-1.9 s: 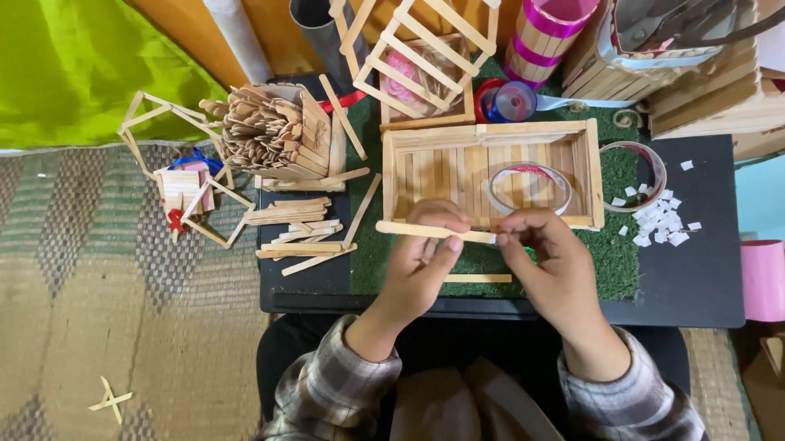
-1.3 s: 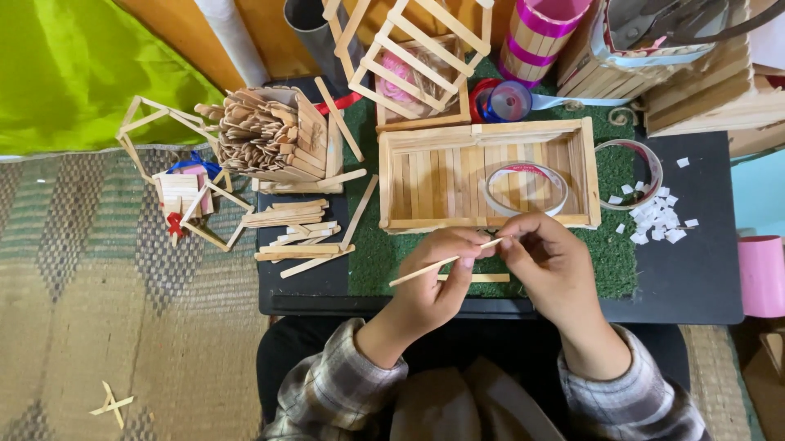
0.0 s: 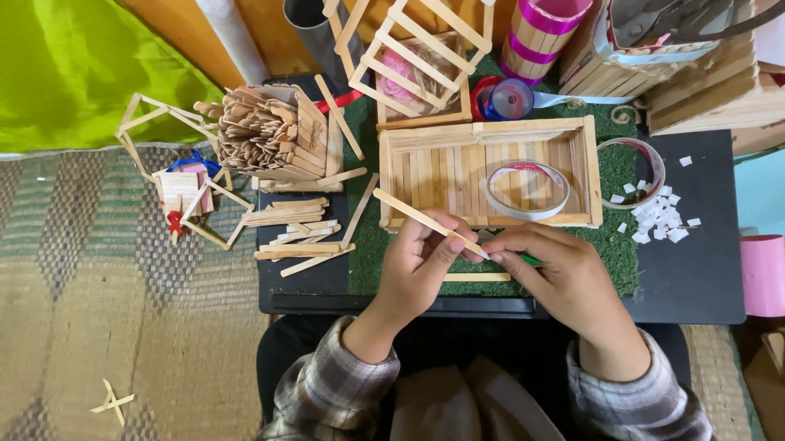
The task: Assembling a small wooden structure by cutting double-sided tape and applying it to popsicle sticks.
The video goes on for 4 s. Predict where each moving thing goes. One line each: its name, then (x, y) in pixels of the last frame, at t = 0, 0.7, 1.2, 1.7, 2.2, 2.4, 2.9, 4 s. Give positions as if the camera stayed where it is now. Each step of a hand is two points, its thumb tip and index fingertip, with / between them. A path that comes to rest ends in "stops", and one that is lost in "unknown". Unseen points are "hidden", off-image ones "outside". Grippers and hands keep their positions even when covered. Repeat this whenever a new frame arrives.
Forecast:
left hand: (460, 240)/(456, 228) (459, 235)/(460, 212) (457, 235)/(459, 204) (457, 235)/(459, 200) (460, 239)/(464, 198) (460, 240)/(464, 199) (463, 242)/(465, 212) (464, 241)/(466, 201)

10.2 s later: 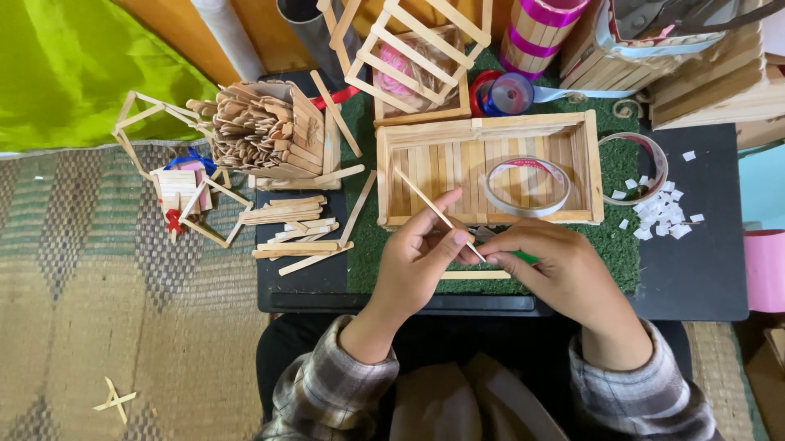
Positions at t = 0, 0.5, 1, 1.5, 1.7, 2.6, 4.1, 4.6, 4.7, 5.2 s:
wooden popsicle stick with taped tip: (439, 213) (436, 210) (437, 208) (439, 208) (439, 209) (440, 212) (438, 245) (454, 261) (456, 264) (459, 267)
left hand: (462, 237)/(458, 192) (457, 232)/(453, 190) (458, 228)/(454, 186) (460, 228)/(456, 185) (459, 229)/(456, 185) (463, 232)/(461, 187) (472, 236)/(468, 223) (481, 243)/(482, 232) stops
right hand: (489, 255)/(480, 252) (490, 255)/(479, 248) (490, 251)/(481, 249) (493, 251)/(480, 251) (491, 252)/(479, 249) (491, 249)/(489, 251) (489, 238)/(484, 225) (494, 238)/(491, 232) stops

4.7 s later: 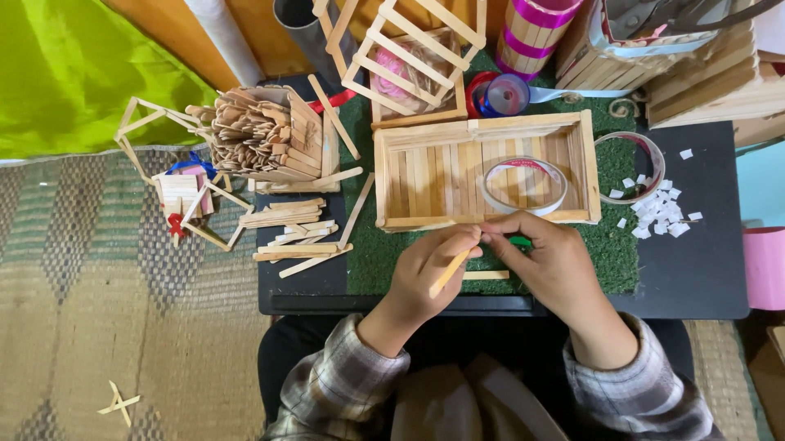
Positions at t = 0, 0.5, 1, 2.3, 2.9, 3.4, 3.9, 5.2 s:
wooden popsicle stick with taped tip: (454, 265) (456, 268) (453, 266) (458, 272) (466, 277) (460, 269) (453, 262) (424, 223)
left hand: (477, 241)/(480, 234) (476, 242)/(481, 235) (476, 240)/(478, 234) (478, 241)/(480, 231) (486, 249)/(489, 240) (479, 243)/(482, 234) (476, 241)/(479, 230) (449, 228)/(456, 217)
right hand: (491, 239)/(487, 234) (491, 240)/(486, 234) (489, 239)/(484, 233) (488, 239)/(487, 235) (497, 233)/(495, 234) (489, 238)/(489, 237) (491, 234)/(485, 233) (649, 175)/(645, 172)

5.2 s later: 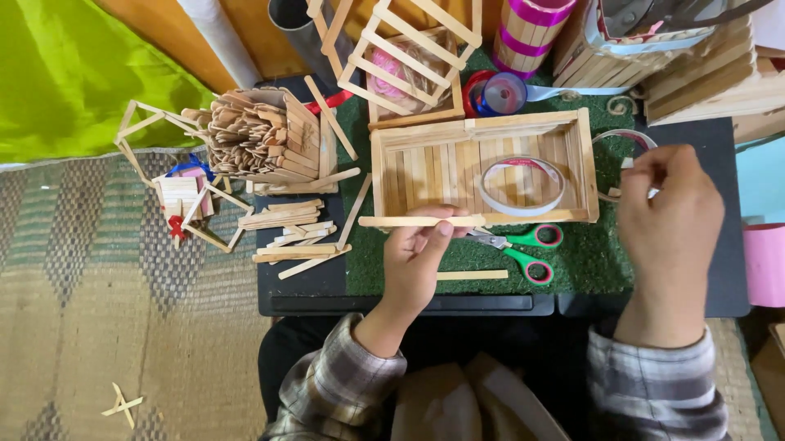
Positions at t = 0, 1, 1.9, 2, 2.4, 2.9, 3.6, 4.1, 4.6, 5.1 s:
wooden popsicle stick with taped tip: (422, 222) (438, 234) (457, 231) (458, 227) (425, 139) (431, 136) (432, 135) (429, 127) (420, 130) (422, 129)
left hand: (447, 226)/(454, 216) (475, 238)/(482, 215) (452, 232)/(482, 233) (452, 230)/(478, 234) (415, 149)/(421, 142) (424, 134)/(434, 133) (424, 134)/(434, 129) (411, 129)/(431, 116) (364, 143)/(369, 119) (372, 136)/(376, 120)
right hand: (648, 171)/(644, 168) (493, 235)/(484, 232) (499, 233)/(492, 232) (496, 230)/(489, 231) (576, 174)/(566, 168) (567, 165)/(557, 158) (558, 169)/(550, 159) (558, 165)/(547, 161) (552, 166)/(542, 162) (551, 167)/(541, 165)

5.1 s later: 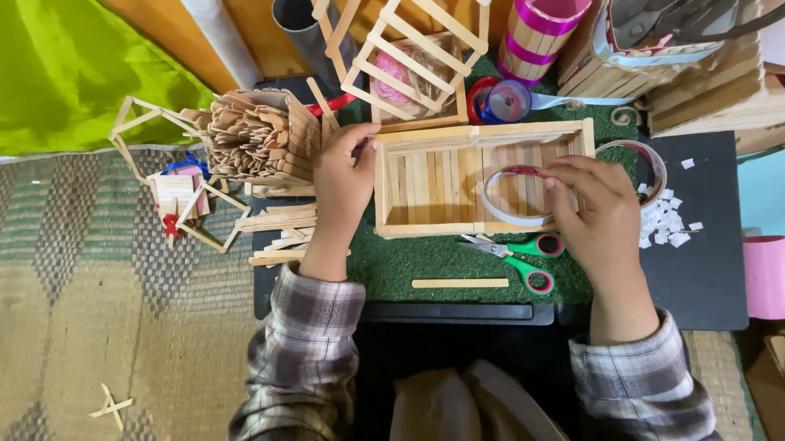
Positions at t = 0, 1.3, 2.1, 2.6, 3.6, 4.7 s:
left hand: (374, 141)/(378, 125) (373, 137)/(375, 125) (377, 137)/(382, 129) (384, 140)/(385, 132) (379, 138)/(367, 120) (377, 146)/(384, 140)

